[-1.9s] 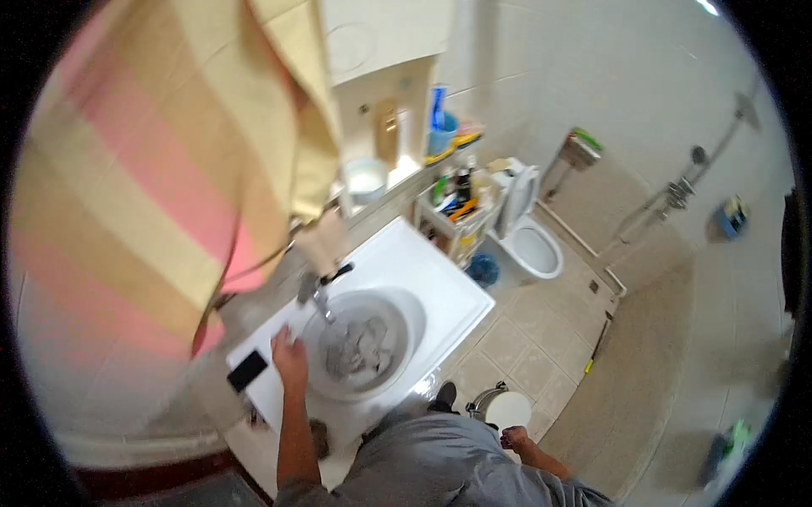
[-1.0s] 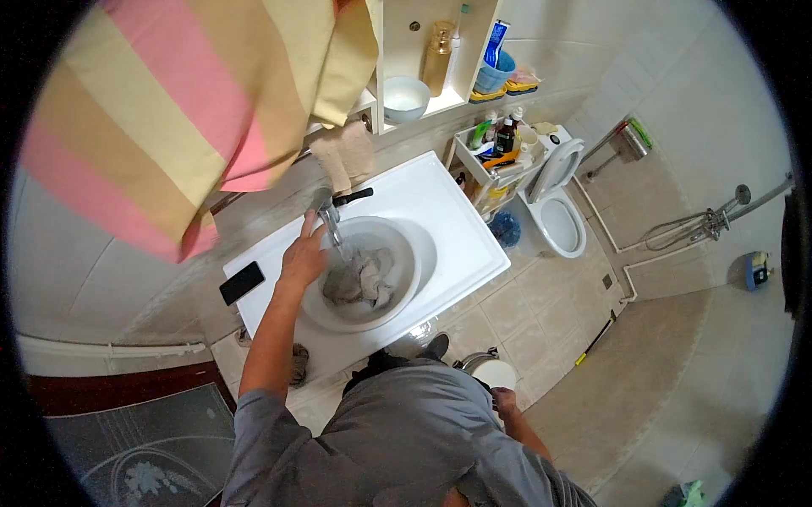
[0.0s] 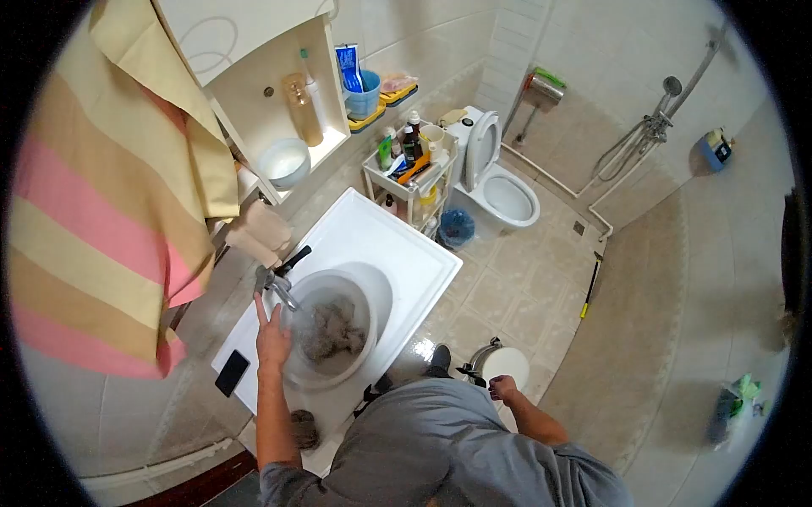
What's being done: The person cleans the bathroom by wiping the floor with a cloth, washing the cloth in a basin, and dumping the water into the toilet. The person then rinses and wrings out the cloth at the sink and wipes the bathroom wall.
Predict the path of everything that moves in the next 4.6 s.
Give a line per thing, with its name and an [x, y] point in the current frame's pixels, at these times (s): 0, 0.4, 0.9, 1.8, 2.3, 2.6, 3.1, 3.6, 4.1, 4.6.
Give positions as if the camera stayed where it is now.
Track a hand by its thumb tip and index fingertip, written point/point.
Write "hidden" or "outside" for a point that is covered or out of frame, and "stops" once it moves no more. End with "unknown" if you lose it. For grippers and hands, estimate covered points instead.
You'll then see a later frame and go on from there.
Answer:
white plastic basin: [325, 330] [325, 330] [325, 330] [325, 330] [325, 330] [325, 330] [325, 330] [329, 330] [371, 315] [412, 265]
left hand: [285, 331]/[278, 309] [286, 331]/[277, 308] [288, 333]/[278, 310] [285, 331]/[278, 312] [285, 330]/[279, 312] [286, 331]/[280, 313] [281, 339]/[275, 323] [285, 353]/[284, 349] [320, 348]/[316, 345] [364, 306]/[360, 305]
right hand: [489, 382]/[487, 384] [488, 381]/[487, 384] [487, 380]/[485, 381] [468, 355]/[469, 353] [409, 334]/[409, 330] [382, 325]/[384, 322] [370, 317]/[376, 313] [375, 314]/[373, 302] [422, 292]/[415, 276] [461, 240]/[453, 229]

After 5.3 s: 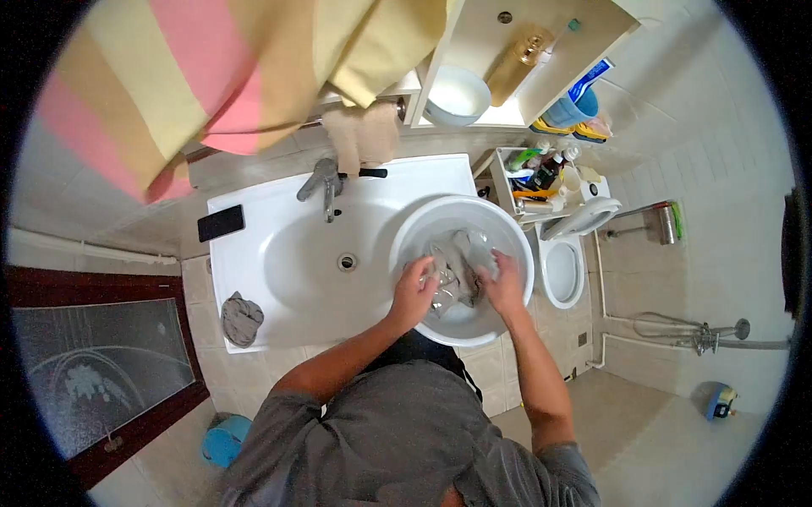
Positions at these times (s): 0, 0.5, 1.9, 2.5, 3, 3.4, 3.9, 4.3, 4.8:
grey cleaning cloth: [457, 267] [437, 271] [440, 272] [439, 271] [439, 272] [439, 271] [440, 273] [438, 273] [437, 279]
left hand: [433, 275]/[433, 262] [351, 243]/[352, 230] [376, 233]/[371, 215] [374, 229]/[368, 212] [373, 229]/[366, 212] [369, 223]/[362, 208] [338, 261]/[333, 260] [346, 262]/[342, 251] [429, 253]/[446, 255]
right hand: [482, 271]/[502, 247] [455, 271]/[463, 240] [465, 283]/[466, 257] [467, 283]/[467, 257] [465, 283]/[466, 256] [466, 284]/[466, 257] [467, 282]/[468, 256] [446, 271]/[458, 240] [447, 262]/[450, 251]

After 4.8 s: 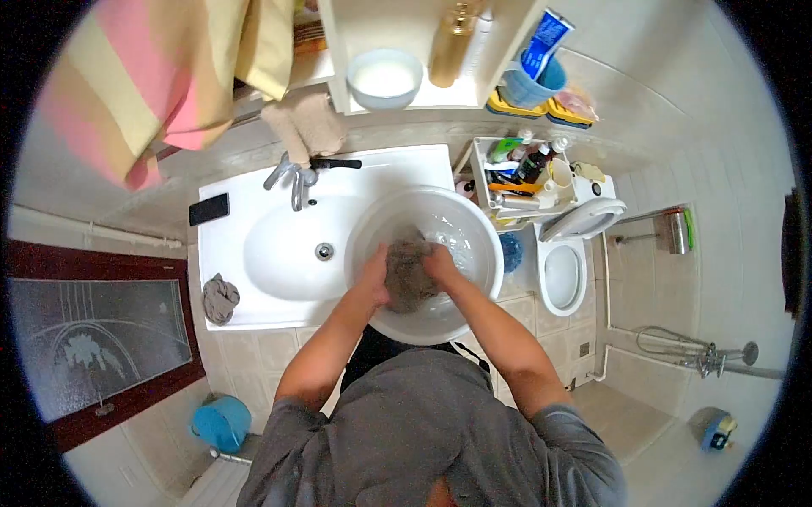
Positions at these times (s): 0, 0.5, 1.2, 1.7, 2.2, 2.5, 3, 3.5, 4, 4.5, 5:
grey cleaning cloth: [409, 274] [404, 273] [410, 263] [401, 282] [417, 256] [418, 239] [407, 267] [389, 268] [423, 286] [412, 259] [419, 258]
left hand: [388, 244]/[409, 248] [417, 241]/[432, 246] [396, 241]/[419, 251] [419, 243]/[436, 252] [395, 229]/[398, 225] [401, 212]/[406, 207] [380, 242]/[382, 240] [382, 238]/[404, 253] [405, 252]/[432, 250] [394, 241]/[407, 256] [405, 244]/[419, 251]
right hand: [415, 256]/[421, 245] [393, 258]/[400, 264] [419, 261]/[428, 238] [396, 257]/[403, 260] [439, 253]/[449, 264] [434, 251]/[428, 234] [427, 253]/[429, 236] [386, 272]/[388, 266] [397, 254]/[401, 256] [430, 253]/[440, 241] [382, 280]/[388, 279]

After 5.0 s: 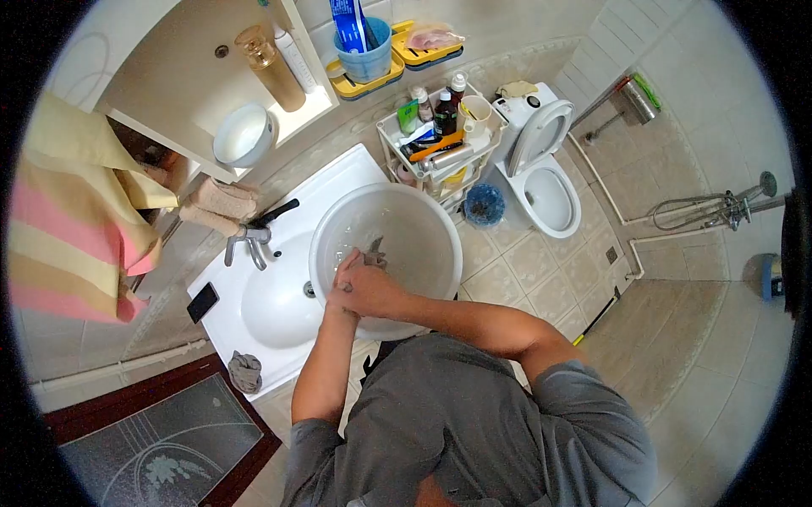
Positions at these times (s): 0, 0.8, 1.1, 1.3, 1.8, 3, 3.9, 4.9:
grey cleaning cloth: [369, 260] [376, 259] [369, 259] [373, 259] [365, 266] [375, 273] [358, 282] [603, 143]
left hand: [355, 253]/[374, 252] [375, 276]/[353, 250] [375, 272]/[362, 239] [361, 268]/[346, 238] [344, 246]/[347, 236] [368, 281]/[366, 268] [357, 283]/[351, 263] [604, 157]/[595, 126]
right hand: [336, 297]/[346, 293] [396, 247]/[397, 235] [374, 246]/[366, 244] [386, 222]/[376, 237] [360, 263]/[355, 269] [386, 280]/[384, 273] [369, 279]/[363, 255] [607, 143]/[594, 128]

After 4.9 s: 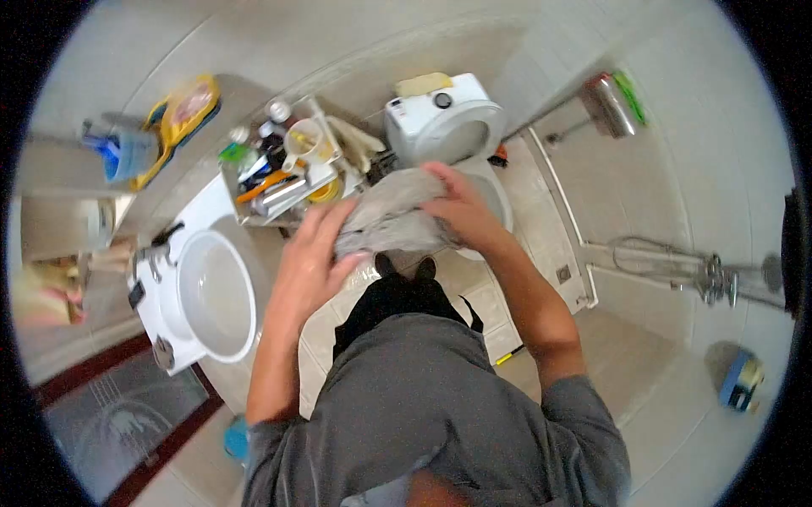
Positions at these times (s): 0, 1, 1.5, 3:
grey cleaning cloth: [395, 217] [396, 266] [383, 286] hidden
left hand: [361, 254]/[351, 202] [378, 293]/[386, 289] [336, 307]/[312, 306] unknown
right hand: [422, 209]/[413, 179] [400, 226]/[396, 228] [416, 249]/[420, 234] unknown

